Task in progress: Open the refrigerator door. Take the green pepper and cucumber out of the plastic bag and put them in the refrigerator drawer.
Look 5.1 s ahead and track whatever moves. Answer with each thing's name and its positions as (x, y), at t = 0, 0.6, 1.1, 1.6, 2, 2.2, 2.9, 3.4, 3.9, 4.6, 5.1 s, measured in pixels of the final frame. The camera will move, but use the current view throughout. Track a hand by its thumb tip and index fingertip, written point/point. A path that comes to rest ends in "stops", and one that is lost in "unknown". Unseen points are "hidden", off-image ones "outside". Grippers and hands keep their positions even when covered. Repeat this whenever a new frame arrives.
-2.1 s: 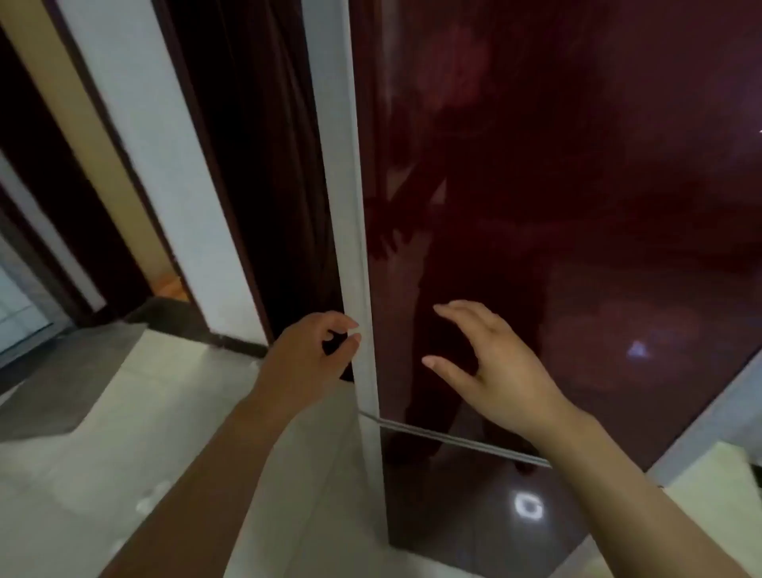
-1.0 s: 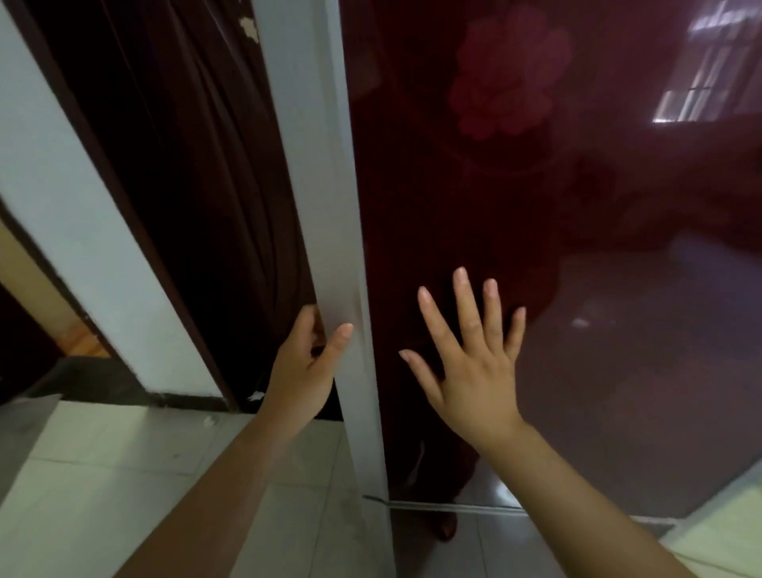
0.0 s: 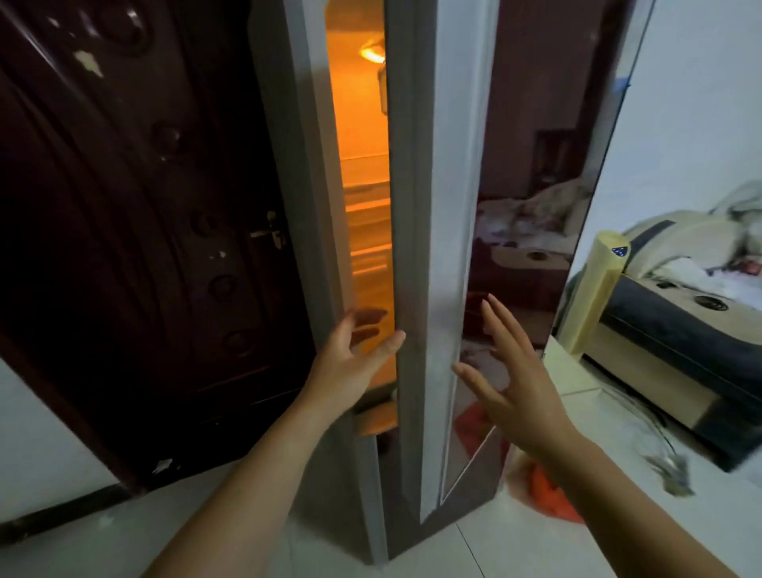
dark red upper refrigerator door: (506, 214) (545, 235) (675, 268) (747, 251) (731, 254) (717, 254) (658, 402) (658, 402) (658, 402) (658, 402) hidden
left hand: (405, 333)/(391, 314) (530, 381)/(528, 346) outside outside outside outside outside outside outside (724, 407)/(708, 415) (616, 467)/(602, 469)
right hand: (453, 371)/(482, 297) (563, 442)/(604, 345) outside outside outside outside outside outside outside (739, 393)/(714, 392) (624, 460)/(598, 448)

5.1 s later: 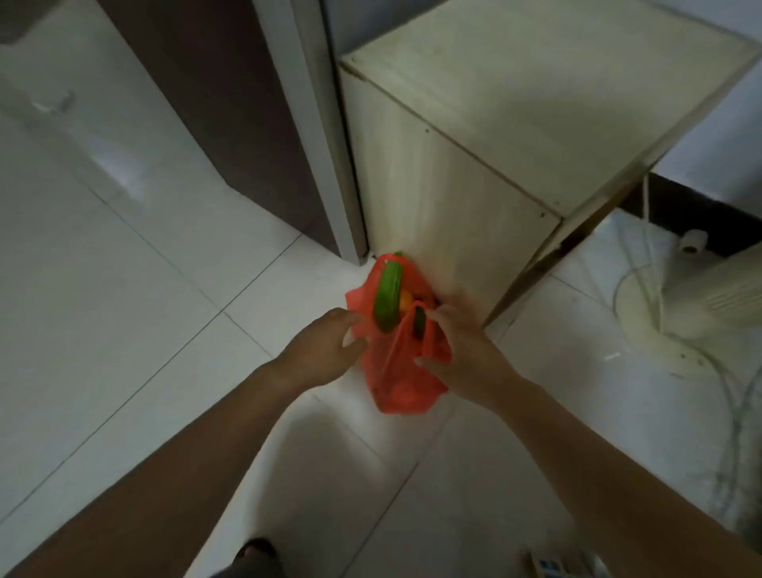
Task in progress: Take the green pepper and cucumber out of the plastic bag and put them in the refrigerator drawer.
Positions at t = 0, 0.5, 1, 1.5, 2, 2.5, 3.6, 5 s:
red plastic bag: (399, 352) (402, 354) (408, 358) (445, 380) (435, 381) (384, 370) (389, 372) (421, 430)
left hand: (374, 339)/(370, 323) (383, 286)/(368, 252) (355, 328)/(357, 329) (401, 280)/(373, 245) (378, 312)/(375, 319) (315, 344)/(303, 315) (343, 349)/(340, 323) (381, 365)/(387, 361)
right hand: (411, 362)/(426, 316) (398, 335)/(401, 323) (429, 330)/(425, 337) (496, 358)/(489, 358) (471, 348)/(466, 355) (436, 377)/(443, 374) (432, 400)/(435, 385) (438, 374)/(435, 367)

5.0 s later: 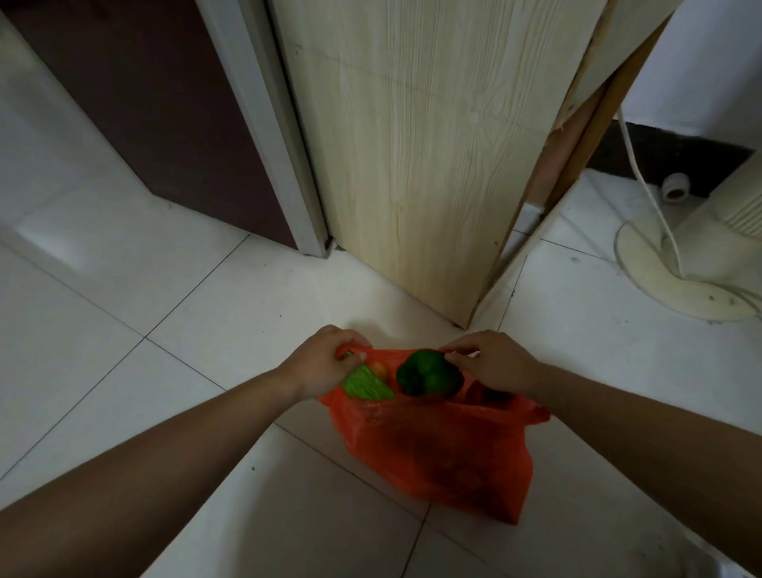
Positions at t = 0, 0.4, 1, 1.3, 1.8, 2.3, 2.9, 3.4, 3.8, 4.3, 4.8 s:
red plastic bag: (435, 441) (426, 439) (422, 421) stops
green bell pepper: (429, 374) (418, 374) (408, 317) (373, 314) (300, 319) (291, 321) (349, 302) (352, 327) (347, 320) (351, 286) (309, 253)
long green cucumber: (368, 385) (368, 385) (368, 385) (368, 385) (368, 385) (313, 351) (407, 290) (401, 335) (406, 305) (393, 259) (342, 182)
left hand: (365, 353)/(373, 348) (354, 362)/(357, 351) (397, 345)/(386, 283) (382, 337)/(363, 276) (315, 332)/(284, 293) (302, 331)/(273, 293) (358, 313)/(338, 274) (360, 339)/(343, 299) (355, 335)/(336, 289) (361, 304)/(341, 250) (322, 272)/(297, 225)
right hand: (445, 354)/(438, 349) (417, 387)/(403, 347) (417, 324)/(421, 280) (407, 325)/(415, 284) (351, 351)/(359, 327) (354, 359)/(366, 335) (412, 279)/(422, 245) (404, 342)/(422, 314) (404, 303)/(415, 275) (397, 255)/(402, 215) (378, 265)/(396, 201)

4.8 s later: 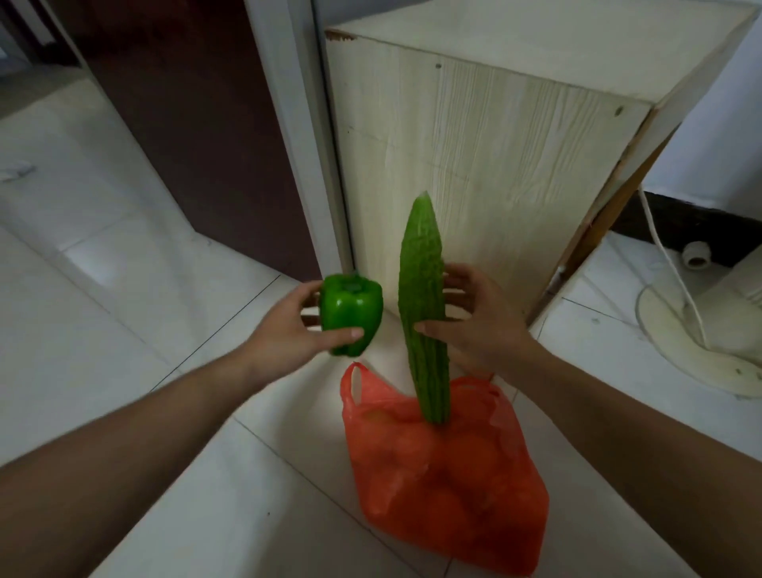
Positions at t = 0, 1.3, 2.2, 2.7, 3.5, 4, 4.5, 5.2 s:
green bell pepper: (350, 313) hidden hidden hidden hidden hidden outside outside
long green cucumber: (425, 312) hidden hidden hidden hidden hidden outside outside

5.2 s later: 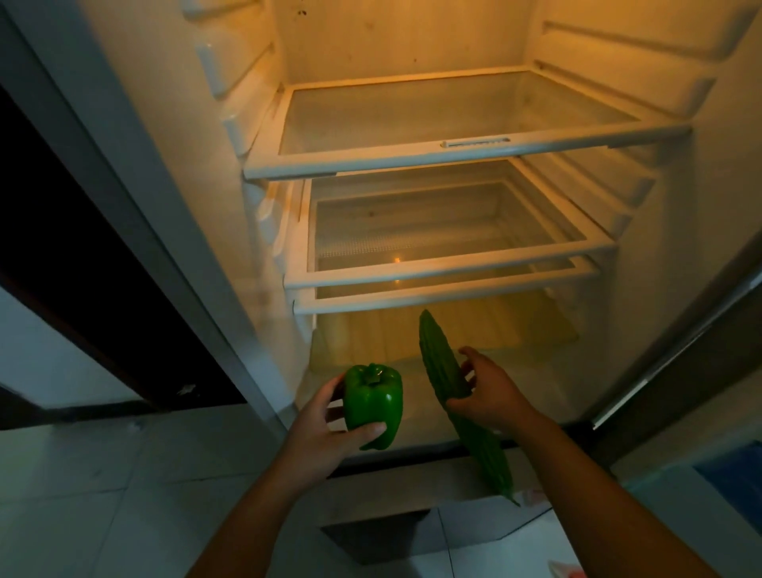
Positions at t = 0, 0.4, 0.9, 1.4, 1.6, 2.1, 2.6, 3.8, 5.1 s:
green bell pepper: (373, 405) (379, 401) (402, 408) (393, 420) (391, 425) (359, 382) (375, 390) (369, 406) (383, 369)
long green cucumber: (461, 403) (467, 450) (490, 517) (539, 514) (546, 484) (503, 432) (506, 433) (462, 395) (489, 381)
translucent refrigerator drawer: (441, 358) (440, 363) (443, 382) (457, 398) (460, 404) (442, 402) (455, 403) stops
left hand: (386, 432)/(362, 376) (382, 440)/(356, 372) (409, 457)/(372, 382) (416, 470)/(366, 398) (420, 475)/(369, 404) (376, 419)/(336, 366) (390, 427)/(356, 370) (390, 431)/(358, 380) (376, 403)/(349, 362)
right hand: (441, 403)/(459, 345) (451, 443)/(467, 378) (479, 509)/(490, 439) (521, 483)/(529, 443) (518, 440)/(524, 405) (459, 391)/(452, 358) (464, 391)/(458, 360) (459, 400)/(449, 376) (389, 385)/(391, 339)

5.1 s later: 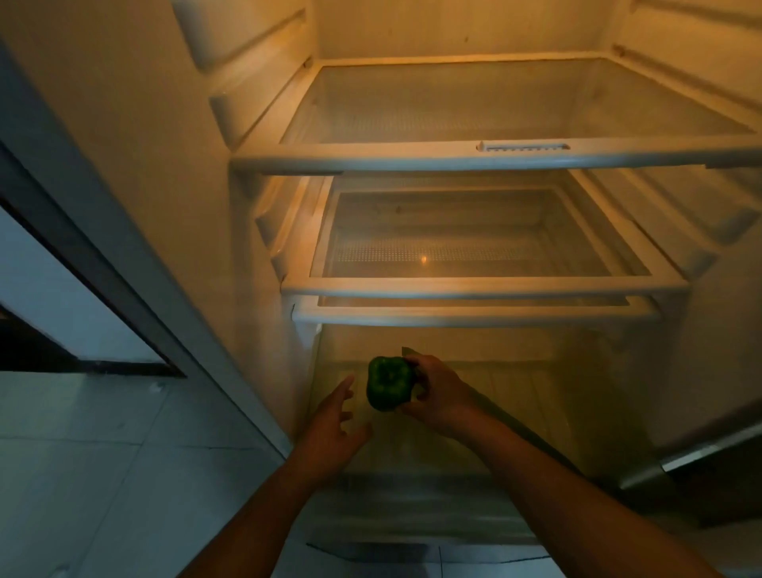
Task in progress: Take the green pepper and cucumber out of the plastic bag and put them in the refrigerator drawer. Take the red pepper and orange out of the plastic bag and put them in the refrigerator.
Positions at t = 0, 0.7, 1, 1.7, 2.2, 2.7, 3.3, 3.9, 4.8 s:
green bell pepper: (391, 383) (385, 383) (376, 380) (387, 389) (427, 438) stops
long green cucumber: (506, 421) (475, 408) (467, 404) stops
translucent refrigerator drawer: (470, 435) (470, 435) (470, 435) (470, 435) (470, 435) (455, 443) (453, 472) (455, 484) (455, 484)
left hand: (374, 425)/(351, 374) (400, 399)/(378, 354) (394, 392)/(370, 350) (400, 411)/(376, 370) (416, 457)/(395, 424) (416, 492)/(411, 459) outside/(395, 557) outside unknown
right hand: (391, 407)/(401, 355) (482, 431)/(489, 387) (482, 427)/(480, 399) (457, 441)/(466, 396) (467, 467)/(474, 425) (487, 521)/(500, 472) outside outside unknown

